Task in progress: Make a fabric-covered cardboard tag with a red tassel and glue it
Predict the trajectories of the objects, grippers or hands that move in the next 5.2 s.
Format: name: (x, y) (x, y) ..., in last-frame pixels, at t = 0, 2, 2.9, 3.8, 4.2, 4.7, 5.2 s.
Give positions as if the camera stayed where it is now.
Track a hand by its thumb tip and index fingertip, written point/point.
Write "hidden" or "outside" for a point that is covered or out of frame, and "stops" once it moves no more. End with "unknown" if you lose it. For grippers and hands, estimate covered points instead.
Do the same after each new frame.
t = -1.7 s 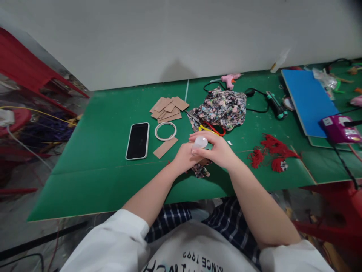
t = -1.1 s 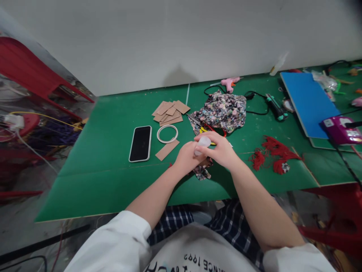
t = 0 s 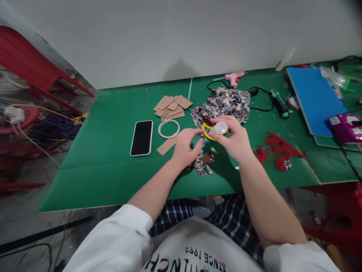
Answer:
white glue bottle: (218, 131) (207, 144) (203, 144) (201, 146) (202, 145) (198, 147) (201, 147)
left hand: (203, 140)/(204, 132) (202, 209)/(207, 204) (204, 183)/(211, 174) stops
right hand: (210, 133)/(211, 123) (200, 143)/(204, 145) (199, 142)/(201, 144) (195, 144)/(199, 146) (196, 144)/(200, 145) (192, 148)/(195, 146) (194, 148)/(199, 147)

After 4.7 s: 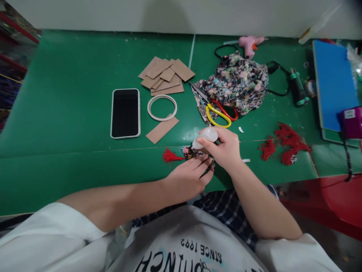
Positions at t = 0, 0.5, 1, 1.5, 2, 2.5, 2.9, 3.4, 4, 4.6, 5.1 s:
white glue bottle: (205, 138) (209, 138) (232, 133) (210, 140) (219, 137) (217, 138) (221, 137) (226, 137) (235, 133) stops
right hand: (197, 140)/(201, 136) (200, 139)/(205, 137) (227, 130)/(227, 130) (202, 141)/(207, 139) (210, 136)/(215, 137) (209, 137)/(214, 138) (213, 135)/(219, 138) (217, 134)/(225, 139) (228, 130)/(233, 135) stops

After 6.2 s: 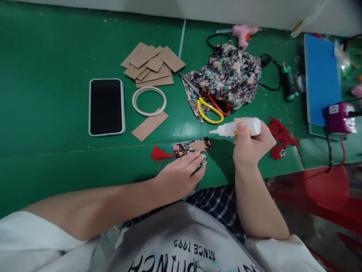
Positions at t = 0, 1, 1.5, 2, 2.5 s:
white glue bottle: (238, 128) (236, 140) (231, 138) (230, 137) (231, 140)
right hand: (239, 123)/(235, 122) (233, 138)/(232, 134) (227, 135)/(230, 134) (223, 134)/(226, 133) (223, 137)/(227, 139)

